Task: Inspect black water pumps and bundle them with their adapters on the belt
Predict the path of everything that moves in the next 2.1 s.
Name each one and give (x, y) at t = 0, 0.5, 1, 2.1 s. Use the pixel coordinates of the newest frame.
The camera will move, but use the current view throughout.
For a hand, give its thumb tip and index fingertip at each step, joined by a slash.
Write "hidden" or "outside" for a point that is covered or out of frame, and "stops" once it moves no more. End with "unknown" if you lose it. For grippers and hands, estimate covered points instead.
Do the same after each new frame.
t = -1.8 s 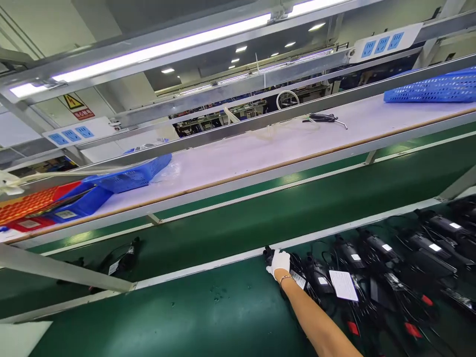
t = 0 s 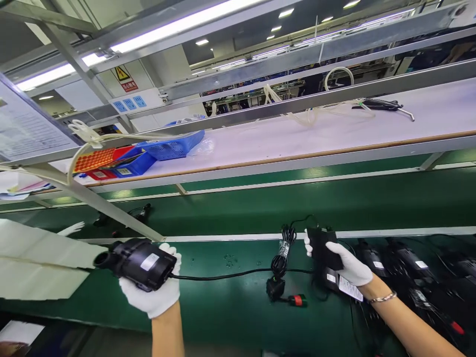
black water pump: (141, 264) (121, 277) (169, 275) (174, 208)
black power adapter with bundled cord: (278, 278) (256, 297) (269, 300) (280, 315)
black control box with white tag: (327, 260) (296, 259) (299, 295) (265, 286)
left hand: (117, 279)/(145, 246) (86, 297)/(112, 265) (148, 284)/(161, 265) (153, 216)/(163, 202)
right hand: (322, 240)/(307, 238) (286, 251)/(289, 257) (284, 286)/(288, 282) (281, 303)/(284, 312)

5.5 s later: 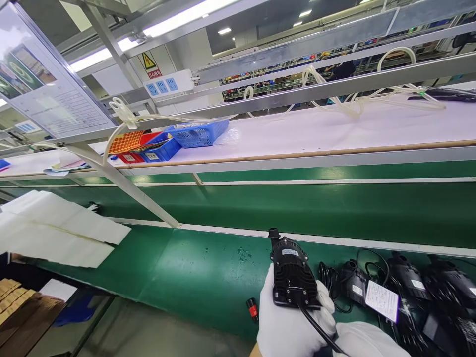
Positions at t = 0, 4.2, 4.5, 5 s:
black water pump: (292, 273) (285, 266) (281, 274) (318, 292)
left hand: (279, 264)/(307, 271) (274, 255)/(295, 265) (257, 243)/(297, 260) (315, 318)/(286, 265)

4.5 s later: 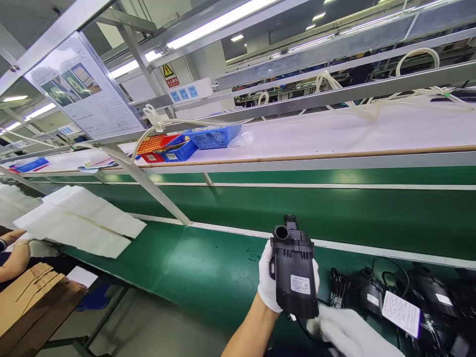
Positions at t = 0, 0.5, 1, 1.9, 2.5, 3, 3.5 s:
black water pump: (294, 270) (331, 289) (332, 296) (331, 298) (339, 302) (356, 315) (334, 250)
left hand: (270, 240)/(309, 258) (328, 313)/(299, 261) (323, 317)/(294, 272) (327, 320)/(294, 276) (336, 325)/(300, 282) (317, 335)/(308, 284) (281, 264)/(282, 254)
right hand: (317, 308)/(312, 326) (311, 299)/(301, 262) (323, 312)/(307, 257) (321, 312)/(308, 260) (329, 315)/(311, 259) unknown

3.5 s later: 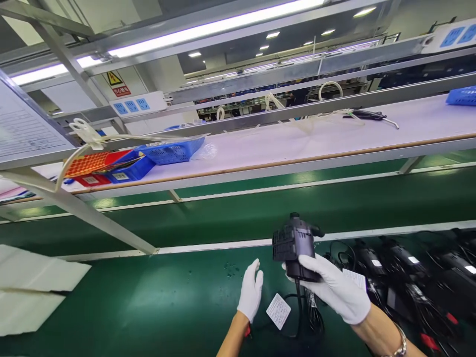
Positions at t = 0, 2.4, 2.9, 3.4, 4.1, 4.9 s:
black water pump: (296, 248) (333, 261) (341, 198) (344, 179) (272, 185) (272, 185)
black power adapter with bundled cord: (314, 315) (314, 315) (314, 315) (314, 315) (263, 249) (277, 243)
black control box with white tag: (278, 311) (290, 264) (283, 206) (307, 207) (295, 196) (291, 203)
left hand: (258, 272)/(258, 262) (272, 257)/(277, 264) (266, 217)/(278, 208) (296, 212)/(299, 211) (265, 252)/(249, 261) (277, 245)/(277, 248)
right hand: (301, 254)/(292, 252) (365, 285)/(353, 285) unknown

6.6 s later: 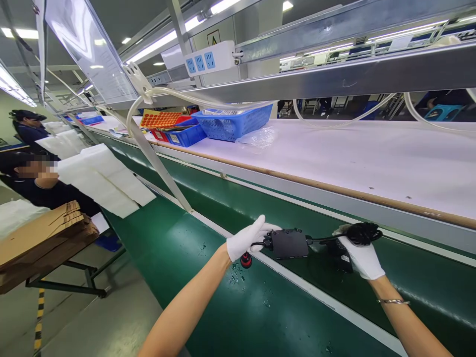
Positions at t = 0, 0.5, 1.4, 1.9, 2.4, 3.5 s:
black power adapter with bundled cord: (289, 244) (276, 237) (257, 222) (249, 224) (241, 194) (249, 201)
left hand: (268, 215)/(283, 231) (254, 207)/(270, 227) (241, 228)/(248, 230) (234, 231)/(238, 231) (234, 192)/(235, 197) (248, 202)/(246, 204)
right hand: (337, 234)/(339, 231) (320, 229)/(322, 226) (288, 214)/(292, 212) (279, 213)/(284, 211) (261, 201)/(263, 205) (309, 280)/(315, 274)

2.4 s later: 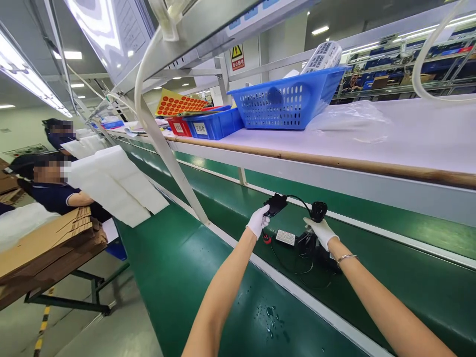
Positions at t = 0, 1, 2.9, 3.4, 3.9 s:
black power adapter with bundled cord: (277, 205) (281, 215) (243, 206) stops
left hand: (268, 204)/(270, 210) (282, 216)/(278, 218) unknown
right hand: (304, 216)/(306, 221) outside/(421, 351) unknown

